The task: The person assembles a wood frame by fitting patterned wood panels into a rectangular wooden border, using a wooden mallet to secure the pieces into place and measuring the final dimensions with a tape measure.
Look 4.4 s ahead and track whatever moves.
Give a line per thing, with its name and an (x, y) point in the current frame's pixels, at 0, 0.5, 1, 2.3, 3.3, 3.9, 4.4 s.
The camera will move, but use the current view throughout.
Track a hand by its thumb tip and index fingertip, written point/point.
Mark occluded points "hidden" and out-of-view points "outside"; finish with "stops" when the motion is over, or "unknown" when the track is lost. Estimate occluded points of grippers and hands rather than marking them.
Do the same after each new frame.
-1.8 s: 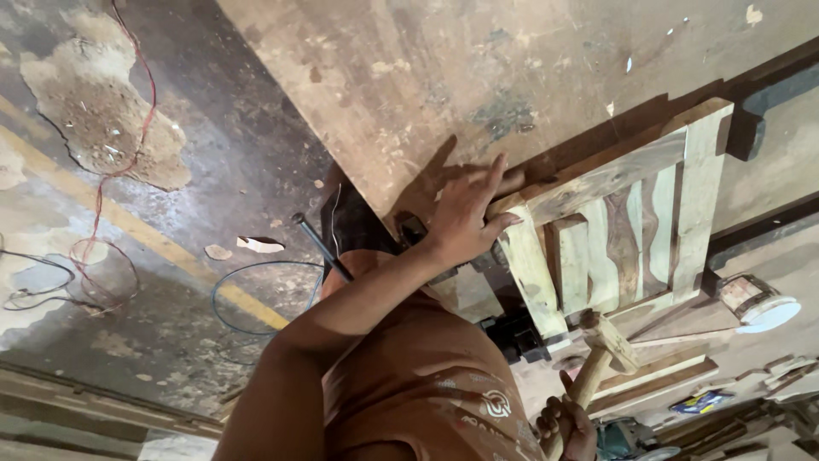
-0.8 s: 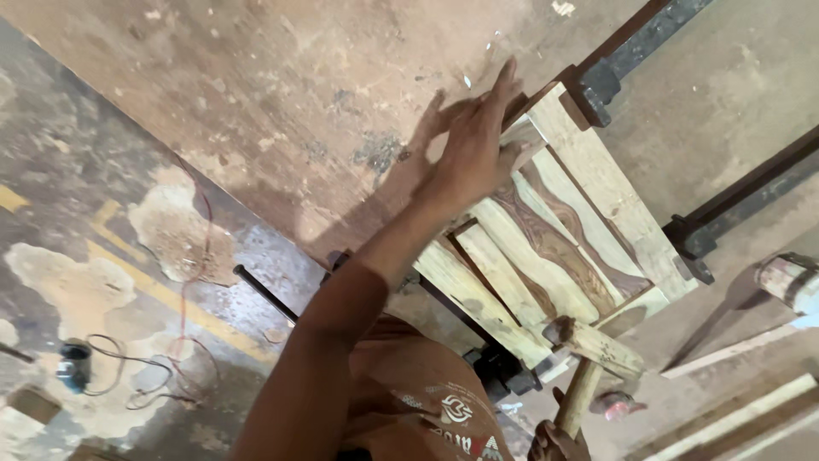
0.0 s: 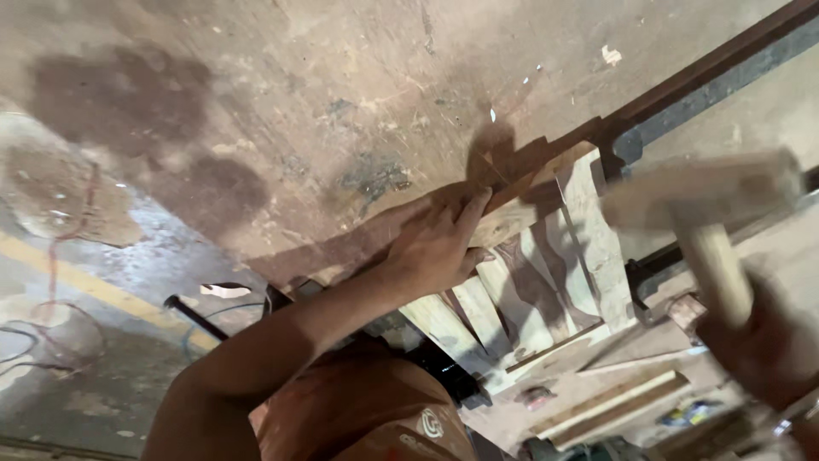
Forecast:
wooden mallet: (710, 243) (600, 112) (625, 96) hidden hidden (571, 298) (490, 318)
left hand: (477, 257)/(481, 183) (475, 239)/(467, 175) (468, 237)/(468, 176) (472, 239)/(469, 182) (466, 236)/(462, 175) (493, 203)/(517, 135) (486, 170)/(513, 115)
right hand: (698, 323)/(721, 283) (710, 126)/(669, 89) (710, 139)/(710, 114) (756, 83)/(761, 81) (741, 74)/(748, 85) (529, 339)/(543, 325) (458, 346)/(462, 332)

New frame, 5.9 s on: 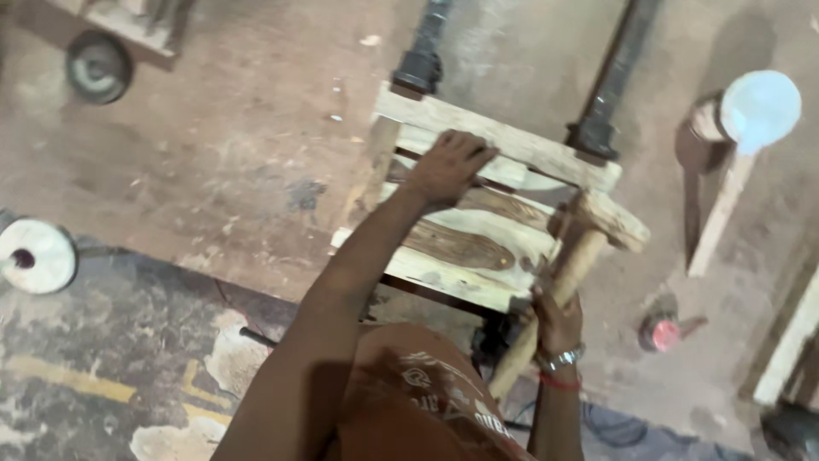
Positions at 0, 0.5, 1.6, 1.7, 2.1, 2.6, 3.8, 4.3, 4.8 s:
wooden mallet: (573, 271) (643, 279) (613, 257) (651, 278) (585, 283) (562, 280) (555, 276) (560, 263) (556, 269)
left hand: (483, 186)/(494, 151) (480, 174)/(487, 142) (486, 173)/(494, 140) (486, 172)/(494, 140) (430, 152)/(411, 101) (375, 126)/(369, 105) (374, 116)/(349, 75) (376, 116)/(347, 73) (377, 110)/(341, 65)
right hand: (541, 290)/(547, 278) (597, 282)/(610, 275) (577, 272)/(575, 266) (609, 279)/(618, 270) (560, 301)/(565, 285) (533, 296)/(537, 288) (526, 292)/(530, 284) (530, 280)/(535, 270) (528, 283)/(531, 274)

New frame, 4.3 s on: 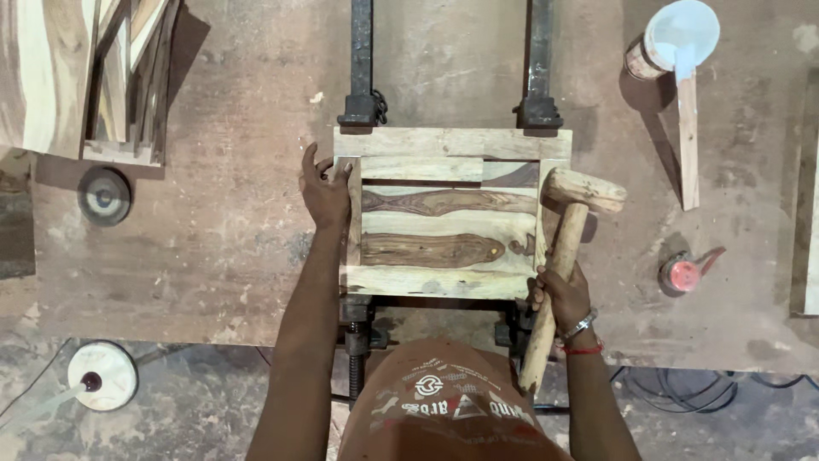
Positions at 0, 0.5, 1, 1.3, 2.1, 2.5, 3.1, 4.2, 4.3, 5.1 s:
wooden mallet: (567, 243) (566, 251) (580, 255) (592, 260) (612, 233) stops
short pale wood block: (422, 169) (422, 169) (422, 169) (420, 144) (443, 130) (448, 130) (447, 130) (452, 127) (452, 125) (439, 142)
left hand: (351, 168)/(314, 142) (350, 163)/(309, 138) (381, 166)/(353, 132) (455, 176)/(452, 131) (459, 158)/(454, 122) (462, 158)/(456, 123) (459, 158)/(453, 123) (461, 154)/(458, 117) (464, 153)/(461, 116) (477, 154)/(462, 119)
right hand: (541, 269)/(545, 258) (542, 273)/(544, 263) (558, 278)/(559, 268) (579, 272)/(576, 271) (579, 159)/(625, 114) (577, 151)/(631, 103) (584, 191)/(627, 155) (576, 259)/(612, 222) (572, 260)/(609, 223) (568, 249)/(618, 215)

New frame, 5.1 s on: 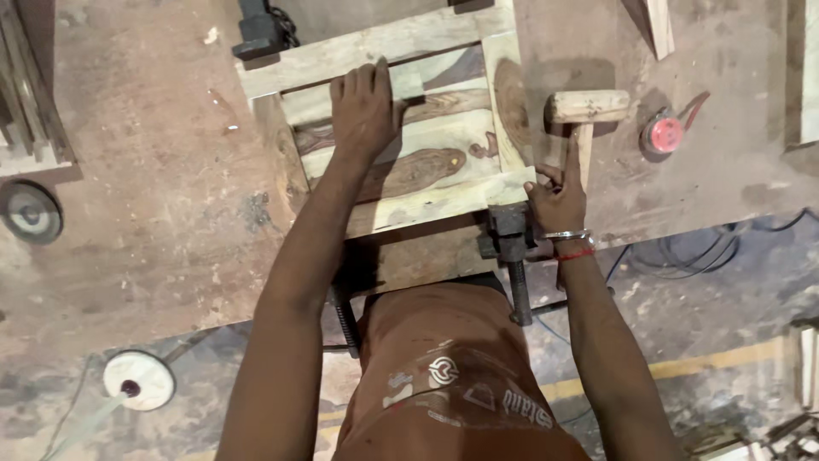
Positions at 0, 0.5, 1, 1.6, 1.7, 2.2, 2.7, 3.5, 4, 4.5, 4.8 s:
wooden mallet: (581, 154) (581, 154) (581, 154) (598, 102) (589, 79) (326, 106) (248, 142) (376, 113) (365, 24) (360, 61) (356, 84)
short pale wood block: (354, 96) (392, 140) (391, 142) (396, 147) (394, 149) (391, 141) (375, 141) (396, 141) (405, 129) stops
left hand: (406, 99)/(378, 60) (379, 112)/(356, 108) (383, 144)/(349, 132) (396, 149)/(384, 157) (396, 149)/(382, 155) (398, 147)/(368, 148) (385, 144)/(360, 142) (393, 145)/(380, 145) (410, 136)/(389, 145) (418, 133)/(389, 144) (415, 131)/(389, 138)
right hand: (529, 185)/(576, 137) (536, 191)/(581, 141) (552, 208)/(603, 163) (606, 164)/(615, 135) (601, 145)/(604, 114) (363, 90)/(334, 60) (275, 97)/(288, 84) (423, 46)/(417, 42) (448, 22)/(471, 20) outside outside

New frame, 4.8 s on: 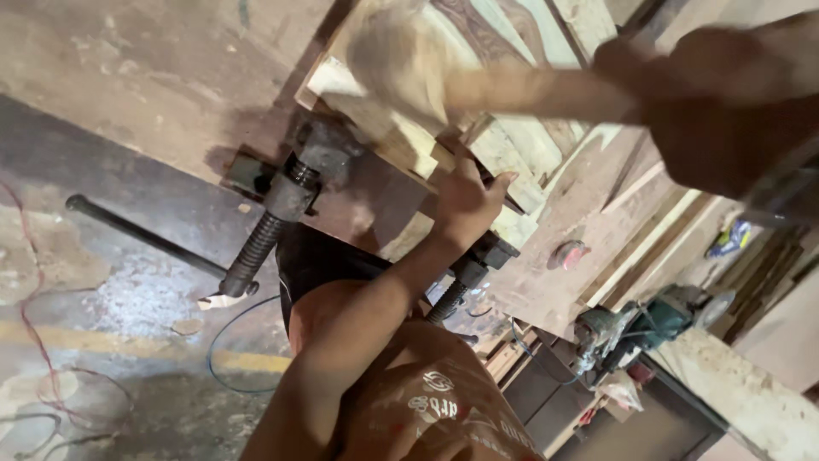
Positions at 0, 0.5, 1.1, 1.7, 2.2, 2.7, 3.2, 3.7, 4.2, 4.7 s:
wooden mallet: (525, 90) (649, 77) (479, 146) (479, 146) (479, 146) (475, 153) (566, 244) (652, 249) (515, 114) (456, 60)
short pale wood block: (507, 164) (472, 154) (428, 140) (407, 123) (402, 130) (409, 134) (455, 159) (462, 175) (489, 170) (489, 170)
left hand: (515, 176)/(462, 141) (500, 169)/(460, 137) (445, 120)/(422, 76) (430, 100)/(416, 60) (426, 106)/(410, 62) (425, 111)/(407, 72) (460, 158)/(421, 137) (461, 178)/(442, 164) (490, 171)/(448, 141) (505, 174)/(457, 137)
right hand: (677, 109)/(677, 81) (611, 161)/(643, 98) (510, 235)/(524, 215) (509, 250)/(553, 223) (505, 258)/(542, 230) (442, 216)/(500, 164) (533, 287)/(533, 257) (589, 286)/(610, 263) (599, 166)/(570, 102) (599, 86)/(544, 41)

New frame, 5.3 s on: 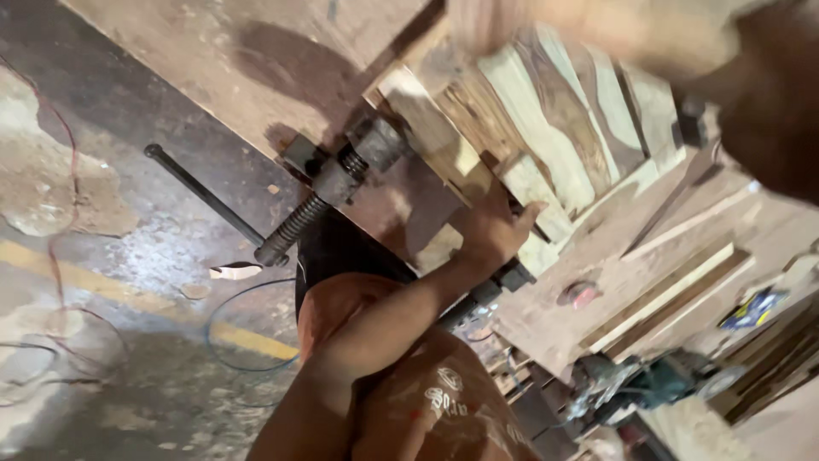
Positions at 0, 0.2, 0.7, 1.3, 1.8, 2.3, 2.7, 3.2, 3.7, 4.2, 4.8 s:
wooden mallet: (608, 26) (791, 115) (542, 318) (557, 284) (567, 295) (558, 302) (558, 295) (616, 296) (578, 98) outside hidden
short pale wood block: (535, 199) (532, 197) (520, 207) (517, 191) (515, 196) (509, 200) (510, 197) (513, 198) (535, 192) (539, 176) (534, 170)
left hand: (541, 206)/(502, 167) (538, 205)/(492, 163) (523, 208)/(501, 183) (525, 189)/(503, 179) (522, 194)/(502, 182) (519, 198)/(497, 180) (515, 195)/(495, 176) (521, 202)/(481, 197) (532, 183)/(502, 165) (547, 182)/(517, 184) (539, 184)/(511, 162)
right hand: (644, 107)/(653, 32) (725, 164)/(773, 98) (515, 338)/(523, 323) (540, 309)/(557, 295) (541, 313)/(572, 307) (505, 279)/(531, 260) (515, 300)/(543, 295) (568, 331)/(585, 302) (660, 152)/(655, 93) (640, 61)/(640, 44) (674, 113)/(673, 86)

